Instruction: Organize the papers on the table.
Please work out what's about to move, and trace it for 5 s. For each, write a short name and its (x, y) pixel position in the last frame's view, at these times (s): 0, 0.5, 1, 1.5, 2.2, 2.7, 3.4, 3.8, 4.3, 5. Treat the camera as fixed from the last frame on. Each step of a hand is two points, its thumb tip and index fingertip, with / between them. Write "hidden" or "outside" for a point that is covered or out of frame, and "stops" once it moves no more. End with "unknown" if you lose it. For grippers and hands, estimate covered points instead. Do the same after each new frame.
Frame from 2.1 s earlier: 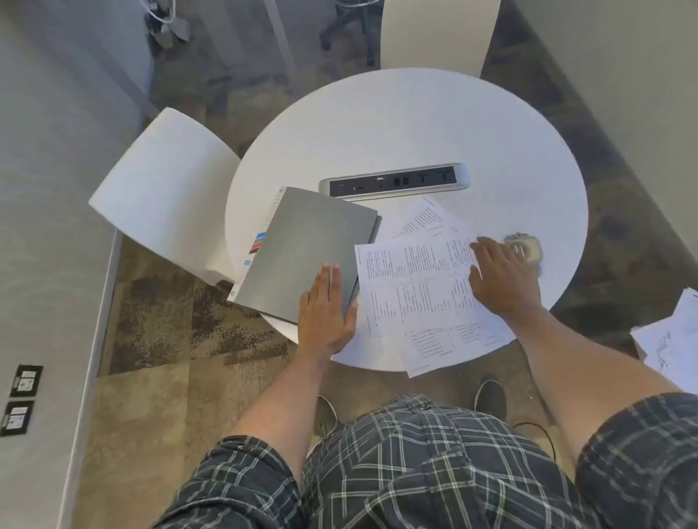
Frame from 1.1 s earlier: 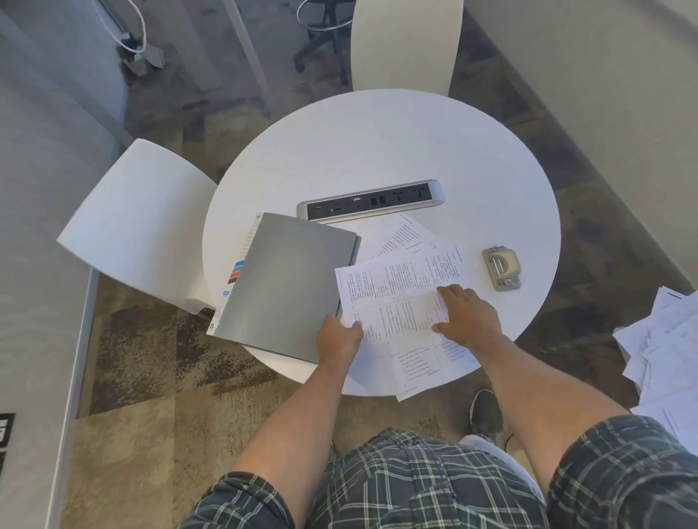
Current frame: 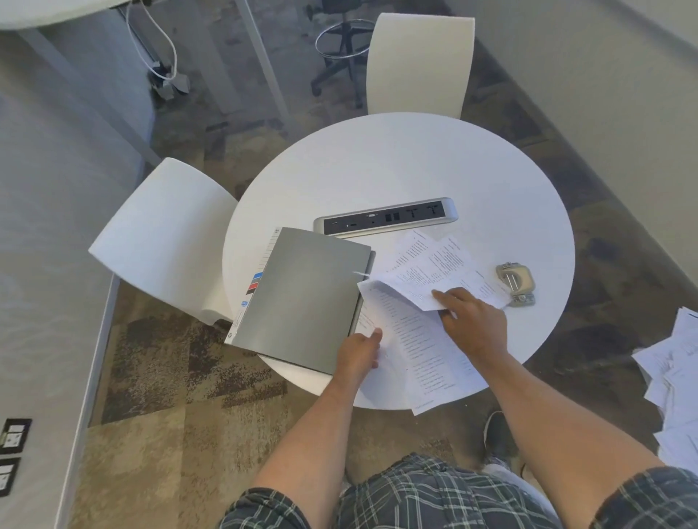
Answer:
stack of printed papers: (423, 311) (424, 308) (424, 307) (424, 308) (424, 307) (423, 310) (431, 318) (432, 328) (428, 320) (431, 315)
left hand: (377, 328)/(380, 351) (407, 345)/(394, 346) (413, 345)/(402, 352) (415, 390)/(396, 394) (405, 384)/(404, 376) (390, 365)/(395, 363) (374, 339)/(384, 357) (388, 342)/(370, 344) (390, 338)/(385, 324) (391, 352)/(396, 327)
right hand: (448, 311)/(440, 297) (459, 343)/(444, 329) (454, 335)/(438, 322) (448, 374)/(443, 323) (447, 370)/(442, 325) (456, 330)/(455, 324) (481, 330)/(498, 309) (482, 336)/(482, 318) (479, 328)/(481, 316) (466, 332)/(469, 327)

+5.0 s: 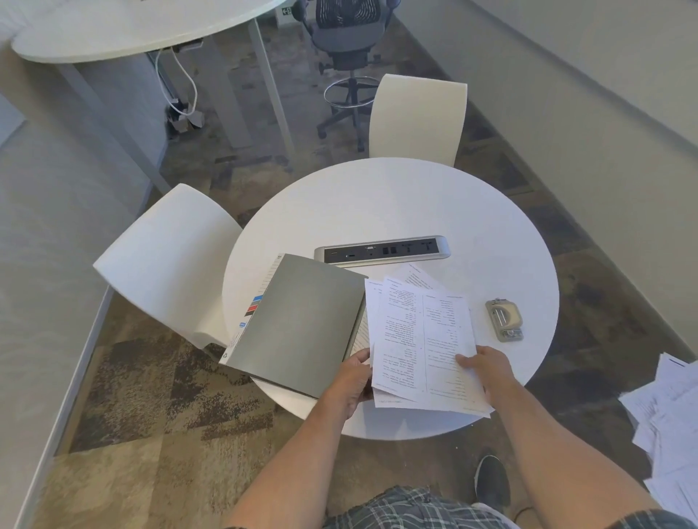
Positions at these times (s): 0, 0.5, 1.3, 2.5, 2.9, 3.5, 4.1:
stack of printed papers: (424, 345) (402, 352) (358, 351) (382, 360) stops
single printed sheet: (414, 277) (414, 277) (422, 340) (437, 347) (437, 346) (459, 307) (453, 251)
left hand: (385, 379)/(390, 354) (375, 363)/(370, 357) (327, 366)/(325, 357) (350, 373)/(350, 368) stops
right hand: (458, 363)/(461, 358) (430, 363)/(432, 347) (432, 380)/(428, 380) (466, 370)/(477, 359) (459, 366)/(470, 355) (488, 323)/(487, 329) (483, 286)/(482, 292)

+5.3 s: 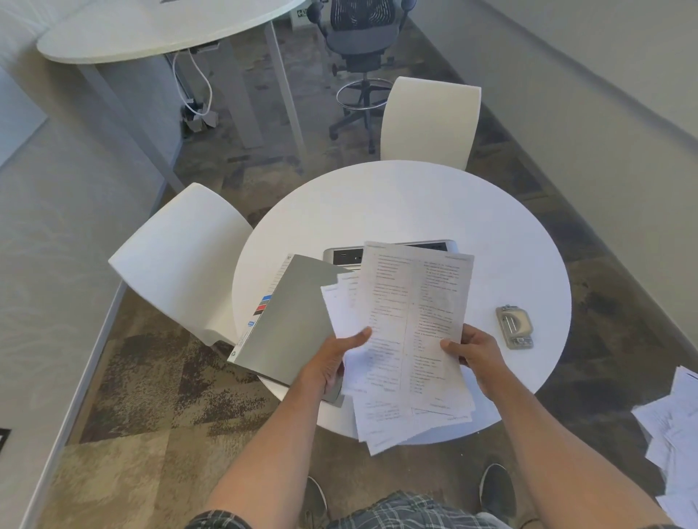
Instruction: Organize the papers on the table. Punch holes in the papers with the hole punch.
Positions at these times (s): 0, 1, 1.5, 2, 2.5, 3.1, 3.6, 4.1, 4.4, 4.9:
stack of printed papers: (404, 349) (410, 327) (407, 324) (400, 330) (419, 334) (415, 336) (416, 366) (413, 351) stops
metal hole punch: (515, 326) (515, 326) (515, 326) (515, 326) (515, 326) (515, 326) (515, 326) (515, 326) (513, 321) (490, 331)
left hand: (373, 330)/(375, 328) (385, 358)/(380, 339) (384, 347)/(379, 330) (377, 341)/(376, 333) (410, 349)/(426, 341) (380, 342)/(377, 348) (370, 363)/(363, 354) (368, 356)/(367, 351) stops
right hand: (441, 346)/(438, 330) (434, 342)/(434, 320) (425, 345)/(428, 325) (431, 347)/(449, 315) (410, 324)/(411, 316) (438, 333)/(434, 315) (456, 360)/(460, 350) (483, 338)/(477, 330) (518, 319)/(531, 313) (503, 327)/(505, 325)

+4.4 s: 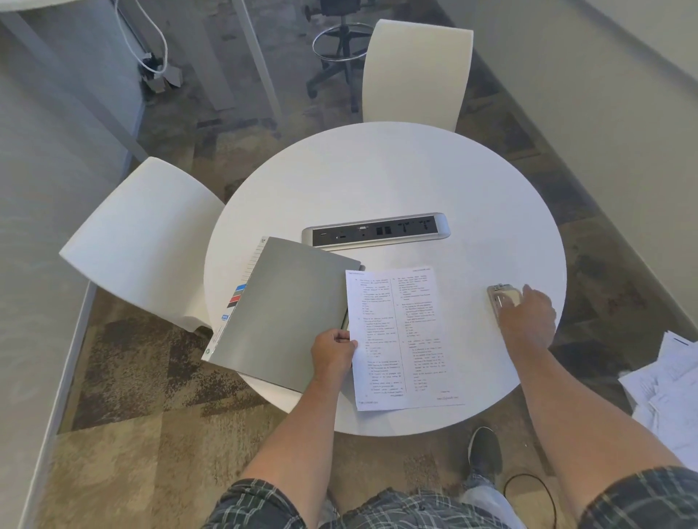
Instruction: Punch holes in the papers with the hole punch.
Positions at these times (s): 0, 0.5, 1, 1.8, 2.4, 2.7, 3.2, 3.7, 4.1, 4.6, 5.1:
stack of printed papers: (399, 337) (402, 338) (400, 336) (395, 335) (400, 336) (410, 339) stops
metal hole punch: (505, 302) (481, 314) (459, 324) (454, 327) (457, 328) (456, 327) (459, 328) stops
right hand: (511, 300)/(525, 292) (494, 309)/(497, 306) (467, 320)/(473, 321) (464, 323)/(468, 324) (464, 323)/(468, 324) (464, 324)/(467, 327) (465, 326)/(470, 329) (466, 326)/(474, 329) stops

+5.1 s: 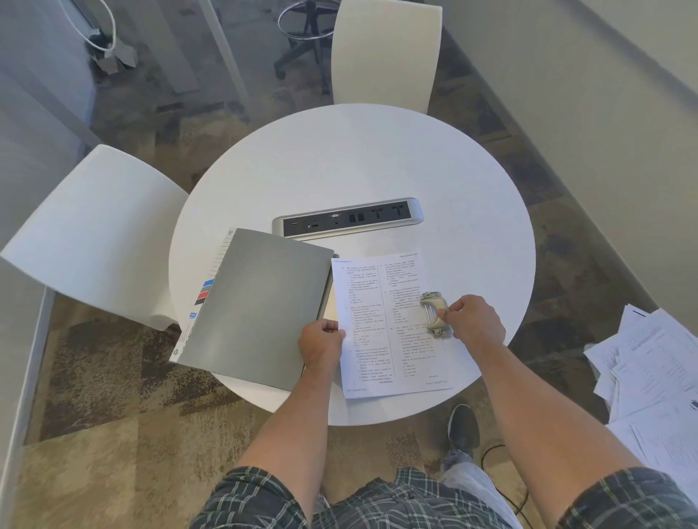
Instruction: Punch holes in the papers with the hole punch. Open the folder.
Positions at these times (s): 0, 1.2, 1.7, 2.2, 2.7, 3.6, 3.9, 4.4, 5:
stack of printed papers: (389, 323) (390, 321) (394, 321) (421, 315) stops
metal hole punch: (436, 314) (438, 313) (478, 296) (486, 293) stops
gray ring binder folder: (254, 308) (254, 308) (254, 308) (254, 308) (254, 308) (258, 303) (259, 304) (259, 306) (287, 313)
left hand: (343, 333)/(341, 330) (342, 333)/(341, 331) (347, 331)/(346, 329) (373, 321)/(370, 319) (356, 325)/(361, 328) (305, 351)/(285, 328) (303, 352)/(279, 328) (313, 352)/(281, 327) (344, 337)/(327, 337)
right hand: (440, 311)/(451, 317) (441, 309)/(452, 321) (488, 292)/(493, 304) (486, 309)/(480, 283) (439, 322)/(434, 312) (313, 329)/(321, 316) (307, 327)/(318, 319) (307, 328)/(314, 327) (345, 309)/(348, 306)

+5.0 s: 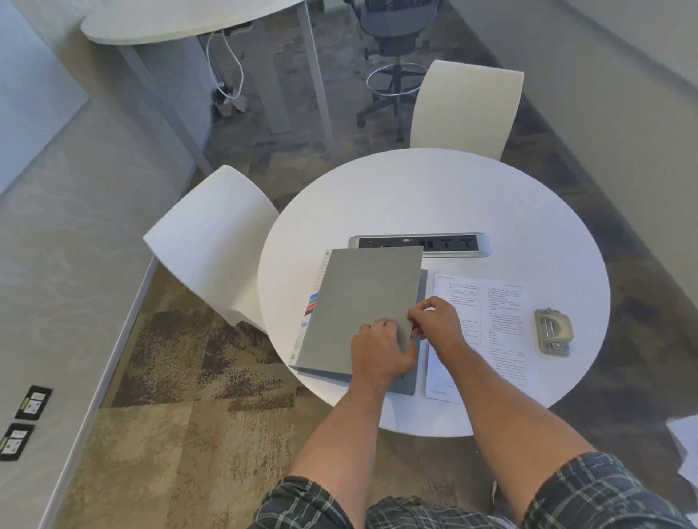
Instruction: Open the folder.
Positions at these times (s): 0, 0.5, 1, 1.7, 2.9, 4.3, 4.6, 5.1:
gray ring binder folder: (360, 314) (373, 317) (359, 324) (329, 327) (332, 324) stops
left hand: (412, 341)/(394, 339) (416, 337)/(405, 339) (328, 288)/(330, 301) (193, 329)/(198, 338) (351, 373)/(335, 317) (341, 358)/(325, 324) (342, 356)/(327, 335) (363, 354)/(350, 323)
right hand: (413, 318)/(416, 316) (421, 321)/(415, 335) (424, 356)/(421, 345) (406, 372)/(415, 344) (400, 367)/(416, 339) (349, 354)/(340, 336) (346, 358)/(341, 337) (386, 351)/(372, 329)

